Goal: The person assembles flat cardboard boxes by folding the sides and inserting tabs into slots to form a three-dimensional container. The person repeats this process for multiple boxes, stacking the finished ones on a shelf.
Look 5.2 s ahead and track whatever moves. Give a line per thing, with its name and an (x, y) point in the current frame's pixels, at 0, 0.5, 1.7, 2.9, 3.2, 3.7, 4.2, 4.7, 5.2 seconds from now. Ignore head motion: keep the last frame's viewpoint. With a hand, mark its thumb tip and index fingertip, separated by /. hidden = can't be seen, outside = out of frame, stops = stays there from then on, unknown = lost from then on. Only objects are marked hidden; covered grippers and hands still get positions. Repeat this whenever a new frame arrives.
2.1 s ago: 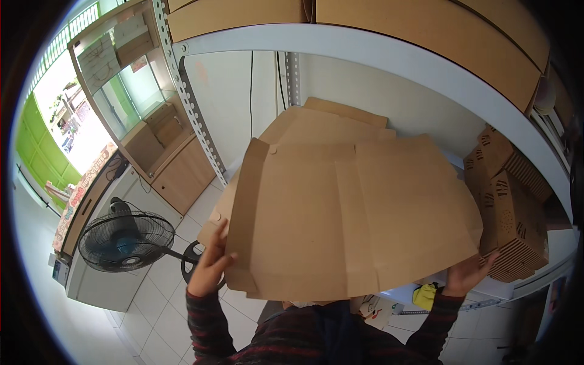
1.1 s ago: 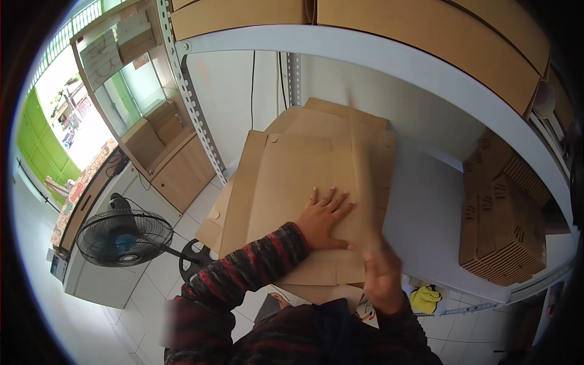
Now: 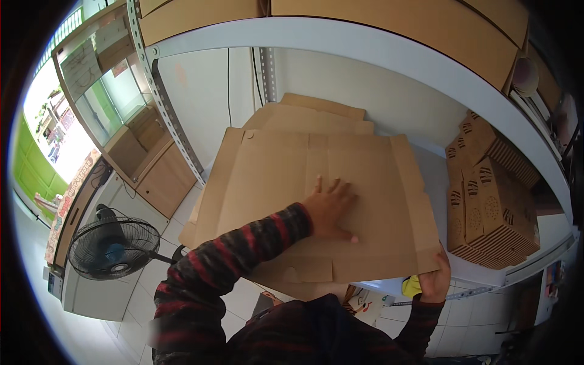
brown cardboard box blank: (319, 201) (315, 202) (320, 195) (305, 184) (314, 187) (313, 177) (312, 178) (309, 182) (305, 178)
left hand: (348, 245)/(352, 193) (354, 249)/(363, 197) (218, 279)/(218, 264) (216, 218)/(216, 224) (227, 256)/(210, 237) (254, 228)/(243, 228) (244, 245)/(234, 242) (246, 257)/(243, 251) (245, 260)/(242, 254)
right hand: (439, 252)/(432, 235) (407, 253)/(410, 229) (424, 219)/(429, 201) (325, 253)/(331, 223) (329, 252)/(328, 244) (312, 215)/(323, 207) (344, 251)/(344, 222) (350, 221)/(359, 200) (387, 256)/(387, 225)

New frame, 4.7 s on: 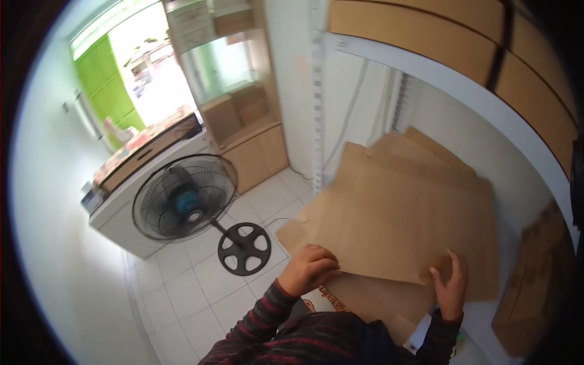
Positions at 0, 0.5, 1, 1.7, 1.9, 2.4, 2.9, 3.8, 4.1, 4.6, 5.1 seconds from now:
brown cardboard box blank: (420, 224) (414, 218) (415, 221) (410, 218) (411, 219) (406, 236) (406, 242) (413, 231) (418, 231) (420, 239) (446, 242)
left hand: (336, 272)/(338, 267) (333, 275)/(334, 269) (333, 274)/(334, 268) (328, 269)/(329, 264) (325, 265)/(325, 259) (296, 253)/(305, 243) (317, 217)/(313, 206) (372, 268)/(346, 227) (369, 250)/(359, 221) (355, 250)/(371, 225) (374, 246)/(369, 208)
right hand: (434, 269)/(449, 253) (445, 310)/(458, 282) (461, 286)/(462, 277) (454, 287)/(462, 271) (466, 299)/(481, 280) (486, 316)/(492, 304) (476, 316)/(484, 313) (470, 313)/(475, 297) (485, 281)/(496, 271) (495, 275)/(503, 265) (502, 310)/(513, 300)

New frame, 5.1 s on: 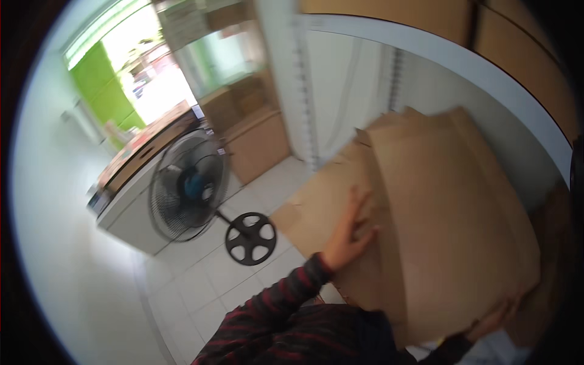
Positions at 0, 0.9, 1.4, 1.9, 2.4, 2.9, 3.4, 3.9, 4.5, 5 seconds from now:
brown cardboard box blank: (447, 224) (409, 191) (402, 187) (405, 188) (404, 187) (403, 187) (400, 186) (401, 192) (403, 193) (401, 197)
left hand: (371, 229)/(363, 189) (308, 261)/(324, 219) (312, 235)/(299, 224) (335, 257)/(338, 226) (376, 303)/(392, 296) (373, 295)/(395, 284) (370, 294)/(394, 283) (360, 300)/(384, 298) (355, 302)/(377, 303) (354, 302)/(378, 303)
right hand: (507, 298)/(519, 287) (426, 315)/(446, 290) (446, 278)/(453, 280) (441, 303)/(450, 294) (435, 289)/(444, 280) (479, 257)/(477, 248) (451, 239)/(458, 223) (467, 201)/(470, 195) (471, 187)/(478, 184) (449, 190)/(460, 172)

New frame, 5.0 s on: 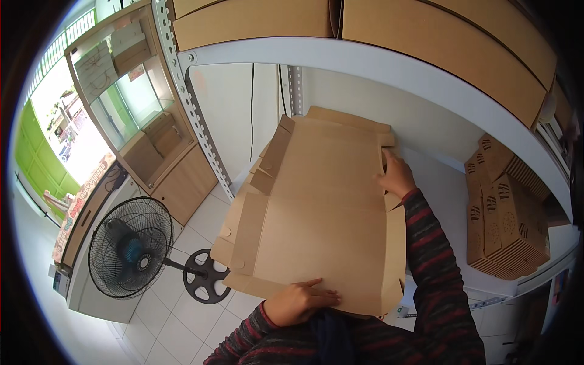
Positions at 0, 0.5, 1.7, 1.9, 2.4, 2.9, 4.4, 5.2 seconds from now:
brown cardboard box blank: (327, 196) (360, 198) (356, 191) (353, 190) (350, 190) (351, 189) (351, 190) (357, 192)
left hand: (316, 307)/(339, 300) (277, 253)/(288, 254) (300, 265)/(298, 260) (302, 266)/(302, 260) (306, 270)/(309, 265) (307, 271)/(310, 265) (307, 275)/(298, 265) (316, 281)/(313, 274)
right hand: (377, 174)/(383, 153) (447, 188)/(450, 177) (335, 270)/(333, 265) (329, 269)/(325, 267) (330, 279)/(330, 279) (332, 280)/(336, 277) (321, 273)/(326, 268) (433, 208)/(452, 194)

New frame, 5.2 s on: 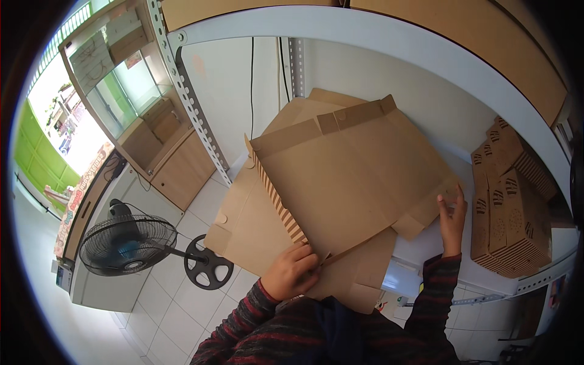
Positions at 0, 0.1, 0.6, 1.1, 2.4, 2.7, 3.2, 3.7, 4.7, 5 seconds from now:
brown cardboard box blank: (360, 178) (361, 177) (361, 181) (357, 170) (344, 195) (342, 198) (298, 179) (305, 182) (300, 178) (299, 177)
left hand: (317, 272)/(314, 265) (318, 273)/(318, 262) (268, 196)/(257, 183) (227, 243)/(245, 197) (268, 161)/(268, 155) (272, 193)/(264, 185) (252, 237)/(242, 228) (350, 270)/(350, 248) (346, 263)/(368, 251) (349, 268)/(370, 252)
right hand: (439, 198)/(458, 184) (440, 198)/(461, 186) (429, 209)/(438, 183) (450, 167)/(454, 142) (430, 238)/(432, 229) (456, 198)/(455, 197) (400, 143)/(396, 139) (402, 206)/(403, 179) (407, 259)/(403, 249) (405, 243)/(405, 237)

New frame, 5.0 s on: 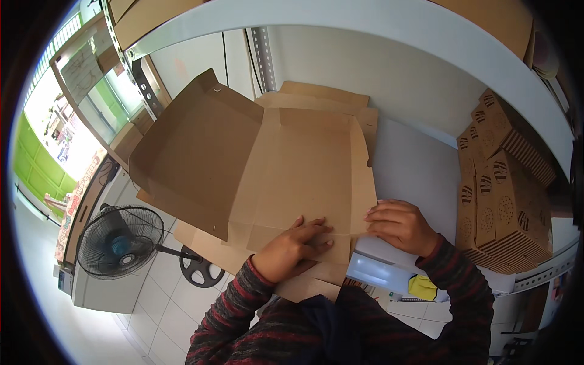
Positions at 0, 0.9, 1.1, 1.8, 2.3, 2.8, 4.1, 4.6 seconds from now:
brown cardboard box blank: (255, 169) (256, 170) (258, 171) (263, 170) (262, 169) (262, 169) (258, 167) (285, 163)
left hand: (313, 262)/(333, 245) (319, 229)/(327, 225) (320, 231)/(327, 227) (331, 230)/(336, 226) (328, 228)/(333, 225) (327, 235)/(331, 230) (336, 226)/(337, 217) (223, 250)/(223, 230)
right hand: (372, 235)/(372, 229) (344, 248)/(344, 248) (345, 250)/(346, 251) (349, 248)/(355, 249) (347, 246)/(354, 247) (347, 244)/(352, 245) (348, 221)/(354, 221) (402, 160)/(400, 158)

